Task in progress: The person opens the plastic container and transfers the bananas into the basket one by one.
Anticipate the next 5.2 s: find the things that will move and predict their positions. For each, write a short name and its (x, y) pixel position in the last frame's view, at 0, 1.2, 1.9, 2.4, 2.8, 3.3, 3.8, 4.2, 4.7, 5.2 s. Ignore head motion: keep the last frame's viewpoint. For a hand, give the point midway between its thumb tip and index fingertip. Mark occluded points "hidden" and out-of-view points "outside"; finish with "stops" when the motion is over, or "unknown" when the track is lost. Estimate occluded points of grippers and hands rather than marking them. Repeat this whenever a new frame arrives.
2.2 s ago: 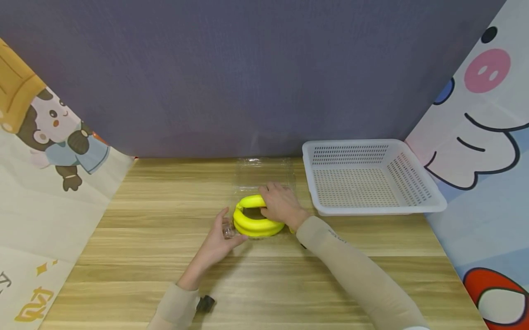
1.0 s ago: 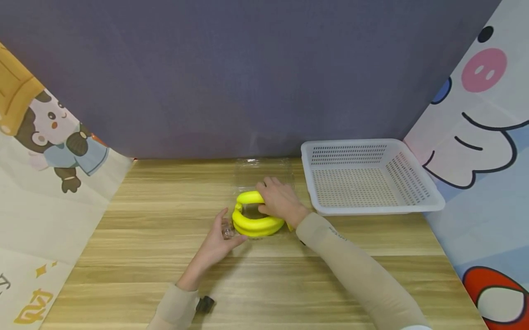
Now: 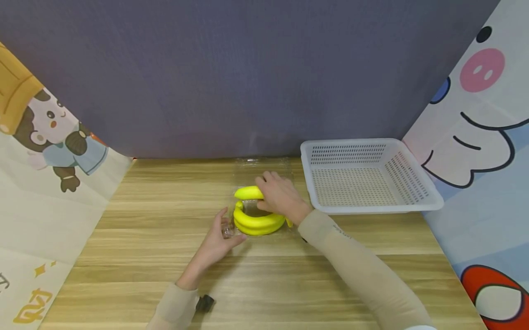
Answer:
single yellow banana: (269, 196) (271, 187) (279, 184) (285, 177) (290, 175) (296, 172) (306, 169) (316, 166) (327, 161) (336, 155)
right hand: (260, 196) (265, 186) (273, 184) (279, 177) (283, 175) (290, 172) (300, 169) (309, 165) (321, 159) (331, 153)

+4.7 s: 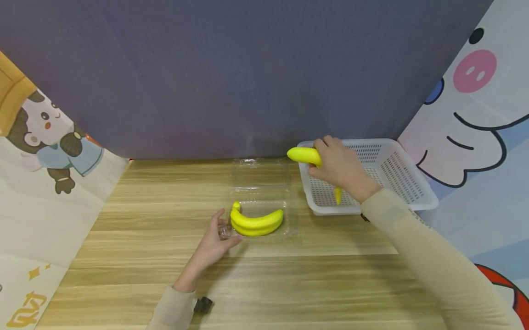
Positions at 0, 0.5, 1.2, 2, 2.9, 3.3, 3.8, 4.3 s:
single yellow banana: (323, 161) (332, 156) (345, 153) (357, 160) (361, 172) (360, 175) stops
right hand: (317, 160) (327, 154) (341, 151) (354, 156) (359, 170) (359, 174) (356, 174) (352, 172)

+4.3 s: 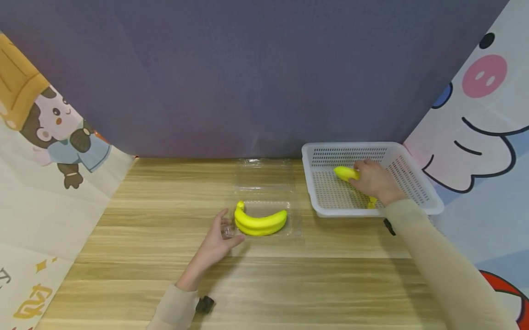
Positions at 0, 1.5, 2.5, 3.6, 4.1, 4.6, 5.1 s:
right hand: (356, 174) (333, 166) (310, 180) (282, 191) (273, 197) (268, 203) (263, 209)

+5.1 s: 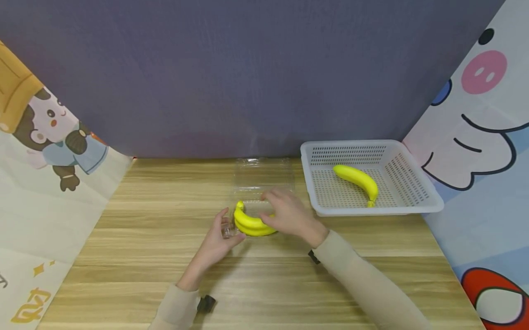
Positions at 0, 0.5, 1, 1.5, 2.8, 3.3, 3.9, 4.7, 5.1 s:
bunch of two yellow bananas: (259, 225) (259, 225) (260, 225) (264, 223) (265, 221) (266, 218) (266, 213) (271, 203) (276, 200)
right hand: (261, 210) (257, 216) (254, 221) (256, 222) (261, 225) (259, 221) (262, 217) (268, 206) (273, 202)

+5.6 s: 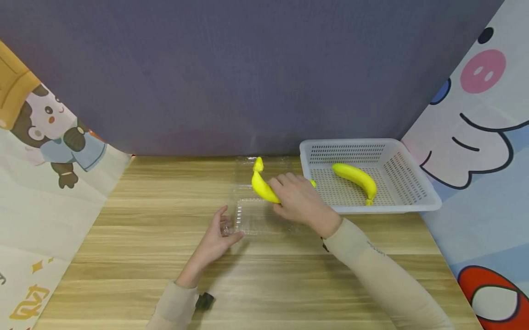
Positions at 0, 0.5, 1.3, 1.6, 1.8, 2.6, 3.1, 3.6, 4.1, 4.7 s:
bunch of two yellow bananas: (280, 195) (288, 191) (308, 185) (313, 184) (317, 184) (328, 183) (334, 181) stops
right hand: (277, 197) (284, 192) (303, 185) (308, 186) (310, 184) (322, 180) (328, 179) stops

